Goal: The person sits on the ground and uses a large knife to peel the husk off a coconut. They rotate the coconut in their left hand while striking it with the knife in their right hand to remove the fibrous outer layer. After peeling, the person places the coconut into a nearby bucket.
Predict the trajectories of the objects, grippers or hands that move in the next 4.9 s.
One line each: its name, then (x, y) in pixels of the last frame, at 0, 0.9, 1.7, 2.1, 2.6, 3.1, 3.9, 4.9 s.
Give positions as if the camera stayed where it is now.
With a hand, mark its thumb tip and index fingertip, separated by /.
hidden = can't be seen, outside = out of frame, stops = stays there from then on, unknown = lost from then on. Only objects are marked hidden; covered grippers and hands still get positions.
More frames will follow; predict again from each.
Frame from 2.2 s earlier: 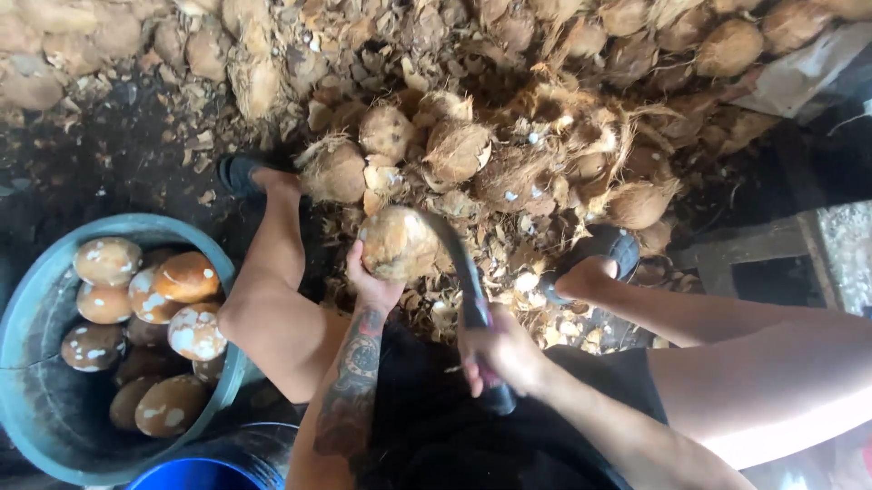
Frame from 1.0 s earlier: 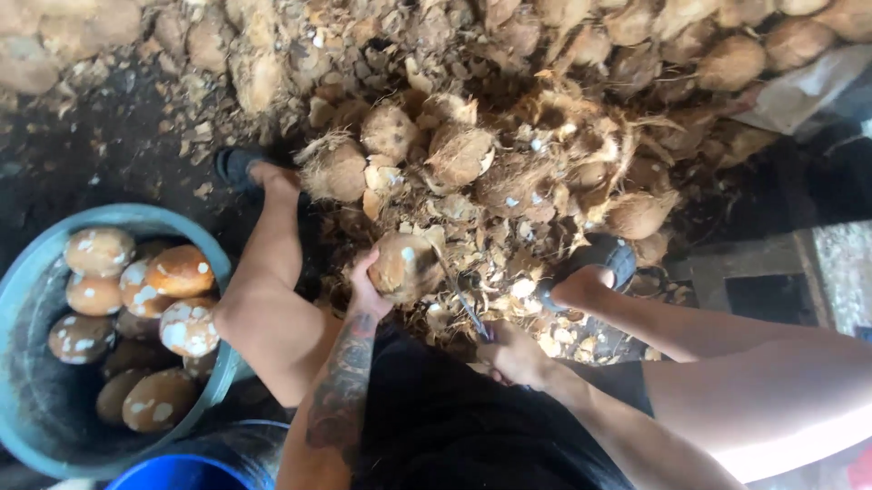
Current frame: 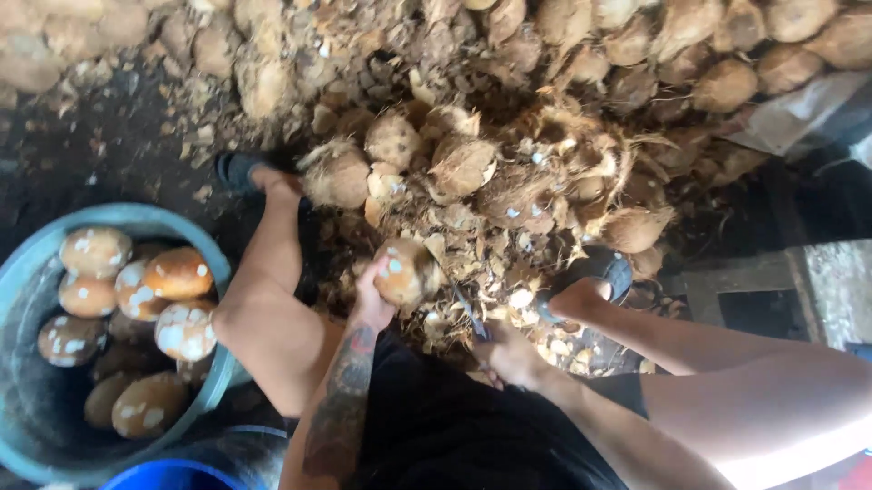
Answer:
partly peeled brown coconut with white patches: (406, 271) (385, 260) (398, 255) (392, 263) (394, 268) (394, 266) (399, 273) (393, 259)
large curved knife with purple handle: (466, 305) (489, 266) (464, 281) (592, 430) (506, 292) (476, 283) (553, 302) (511, 235)
left hand: (387, 257)/(397, 254) (349, 246)/(376, 241) (352, 250)/(382, 233) (365, 246)/(376, 244) (364, 248)/(382, 248) (350, 245)/(380, 236) (366, 251)/(385, 246) (362, 244)/(383, 241)
right hand: (478, 354)/(474, 349) (494, 326)/(501, 337) (445, 318)/(454, 319) (488, 345)/(496, 344) (488, 350)/(494, 345) (482, 344)/(482, 348) (491, 349)/(488, 344) (475, 313)/(474, 314)

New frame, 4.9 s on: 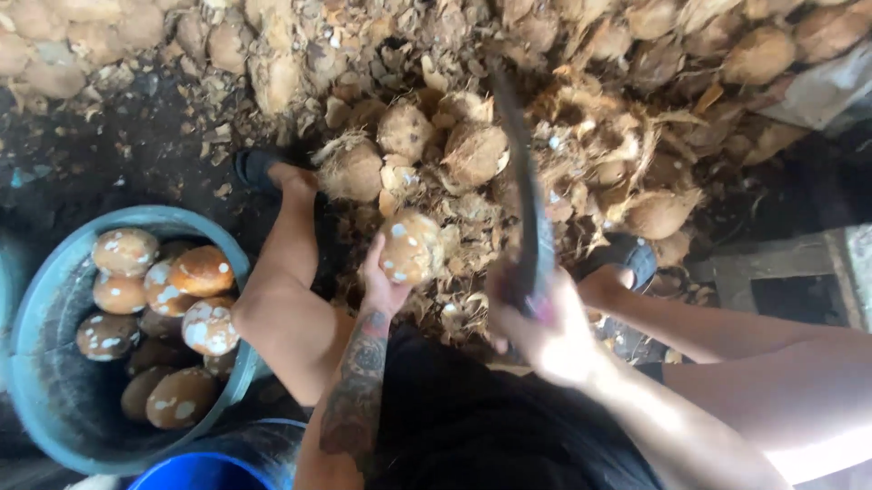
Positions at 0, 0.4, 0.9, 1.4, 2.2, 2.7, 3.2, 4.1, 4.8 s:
partly peeled brown coconut with white patches: (411, 248) (431, 258) (420, 253) (422, 263) (406, 253) (407, 253) (415, 255) (402, 257) (405, 259)
large curved knife with purple handle: (531, 225) (480, 289) (724, 347) (503, 268) (703, 340) (496, 279) (467, 290) (531, 347) (586, 306)
left hand: (381, 233)/(402, 229) (404, 236)/(424, 237) (389, 238)/(405, 238) (383, 243)/(401, 240) (374, 234)/(392, 235) (371, 229)/(389, 228) (381, 235)/(398, 231) (368, 241)/(396, 226) (370, 245)/(398, 239)
right hand: (493, 305)/(493, 306) (492, 339)/(491, 346) (490, 352)/(500, 355) (503, 325)/(500, 326) (494, 341)/(504, 341) (485, 318)/(488, 318) (488, 350)/(490, 359) (484, 389)/(492, 390) (493, 345)/(487, 330)

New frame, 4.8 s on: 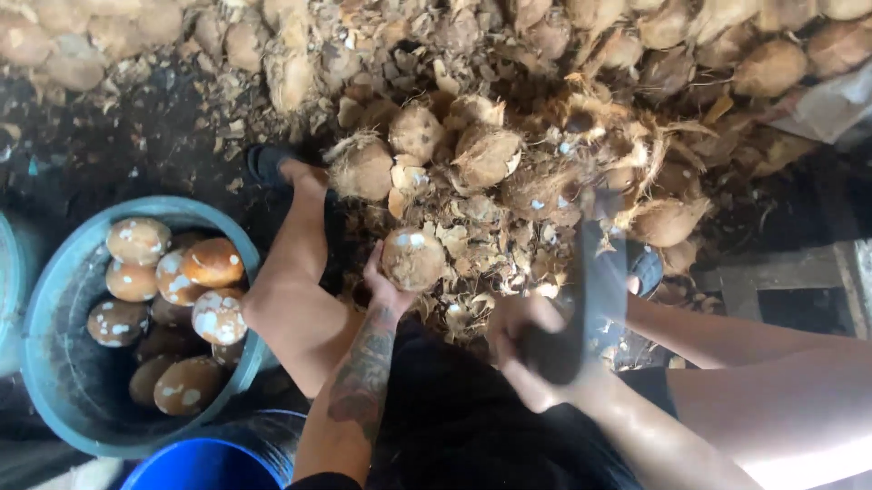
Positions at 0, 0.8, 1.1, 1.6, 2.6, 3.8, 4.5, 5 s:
partly peeled brown coconut with white patches: (413, 259) (422, 259) (429, 264) (425, 265) (406, 261) (412, 255) (416, 264) (432, 264)
large curved knife with purple handle: (593, 306) (605, 394) (484, 284) (476, 290) (495, 284) (473, 297) (505, 295) (490, 306)
left hand: (378, 243)/(406, 239) (394, 237)/(415, 241) (398, 243)/(423, 245) (398, 242)/(414, 242) (351, 245)/(396, 229) (379, 243)/(414, 240) (387, 250)/(410, 237) (417, 248)/(419, 245)
right hand: (500, 343)/(494, 329) (502, 340)/(505, 350) (487, 334)/(488, 343) (485, 342)/(487, 338) (506, 331)/(500, 323) (487, 332)/(476, 324) (493, 369)/(502, 378) (490, 337)/(493, 345)

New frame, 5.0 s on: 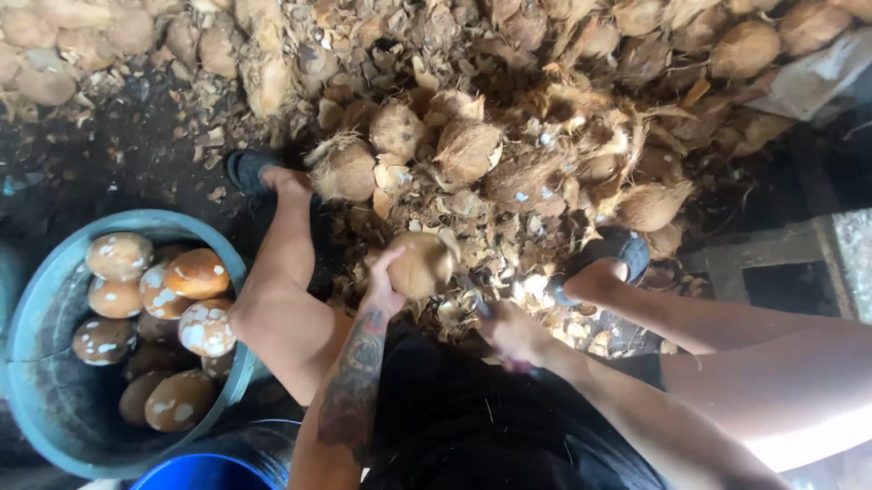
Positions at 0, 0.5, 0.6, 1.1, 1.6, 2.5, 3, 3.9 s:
partly peeled brown coconut with white patches: (418, 264) (406, 264) (407, 266) (405, 250) (396, 254) (409, 268) (396, 263) (380, 254)
large curved knife with purple handle: (478, 302) (523, 340) (472, 299) (460, 286) (616, 422) (484, 311) (474, 317) (432, 311)
left hand: (402, 248)/(405, 246) (385, 247)/(394, 248) (392, 248)/(396, 248) (369, 242)/(389, 233) (363, 242)/(384, 228) (370, 244)/(399, 245) (361, 245)/(387, 242) (345, 252)/(372, 238)
right hand: (481, 333)/(484, 341) (487, 321)/(478, 329) (481, 328)/(475, 325) (450, 340)/(450, 330) (477, 400)/(501, 394) (476, 337)/(474, 332) (479, 321)/(489, 343) (447, 328)/(444, 315)

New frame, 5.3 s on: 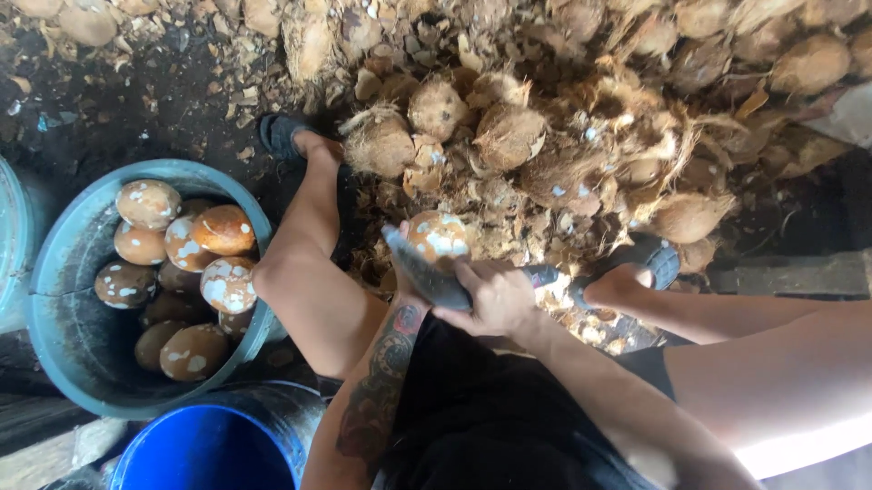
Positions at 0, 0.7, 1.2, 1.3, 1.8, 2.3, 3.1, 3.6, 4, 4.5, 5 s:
partly peeled brown coconut with white patches: (437, 244) (439, 253) (442, 252) (440, 258) (457, 280) (448, 264) (458, 287) (449, 262) (453, 284) (445, 266) (458, 291)
large curved knife with purple handle: (439, 282) (498, 254) (464, 285) (464, 286) (523, 204) (470, 284) (525, 230) (471, 282) (530, 237) (473, 279) (556, 239)
left hand: (407, 215)/(434, 217) (404, 223)/(439, 228) (416, 241)/(440, 233) (413, 242)/(439, 234) (410, 258)/(451, 251) (421, 250)/(449, 239) (432, 272)/(450, 246) (427, 255)/(452, 246) (428, 277)/(452, 240) (412, 247)/(446, 240) (423, 247)/(451, 244)
right hand: (434, 314)/(457, 284) (473, 251)/(484, 275) (465, 321)/(487, 292) (474, 319)/(497, 296) (518, 237)/(522, 256) (484, 313)/(505, 293) (517, 215)/(523, 251) (471, 311)/(495, 292) (536, 221)/(518, 224) (485, 308)/(502, 291) (549, 235)/(536, 264)

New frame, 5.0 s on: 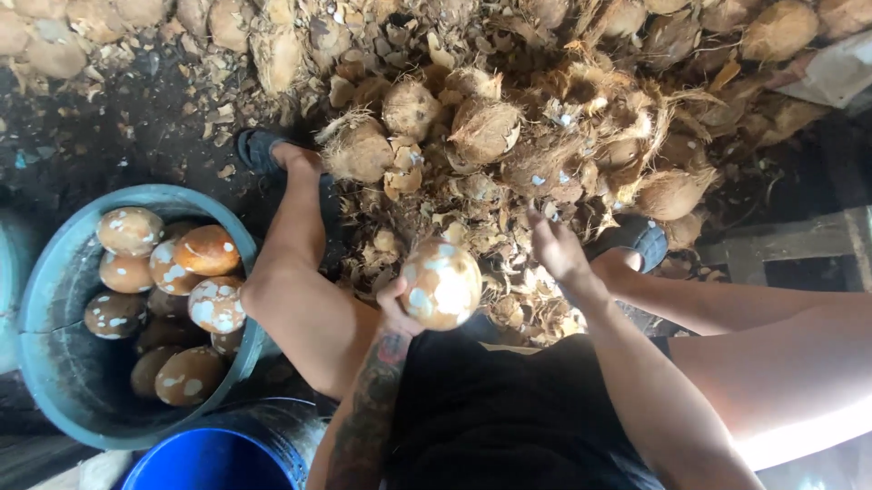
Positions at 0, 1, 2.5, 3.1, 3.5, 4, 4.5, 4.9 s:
partly peeled brown coconut with white patches: (440, 284) (437, 268) (453, 272) (438, 265) (442, 272) (447, 281) (460, 289) (449, 275)
large curved knife with purple handle: (535, 225) (463, 270) (503, 258) (455, 256) (522, 233) (471, 286) (502, 239) (467, 292)
left hand: (401, 244)/(430, 239) (419, 255)/(432, 233) (436, 256)/(447, 245) (437, 258)/(425, 234) (437, 275)/(431, 228) (456, 285)/(450, 241) (471, 311)/(464, 252) (469, 288)/(451, 248)
right hand: (528, 221)/(518, 252) (456, 293)/(482, 288) (477, 243)/(492, 289) (459, 270)/(471, 274) (494, 225)/(514, 268) (481, 304)/(512, 295) (483, 249)/(501, 273) (478, 319)/(511, 309)

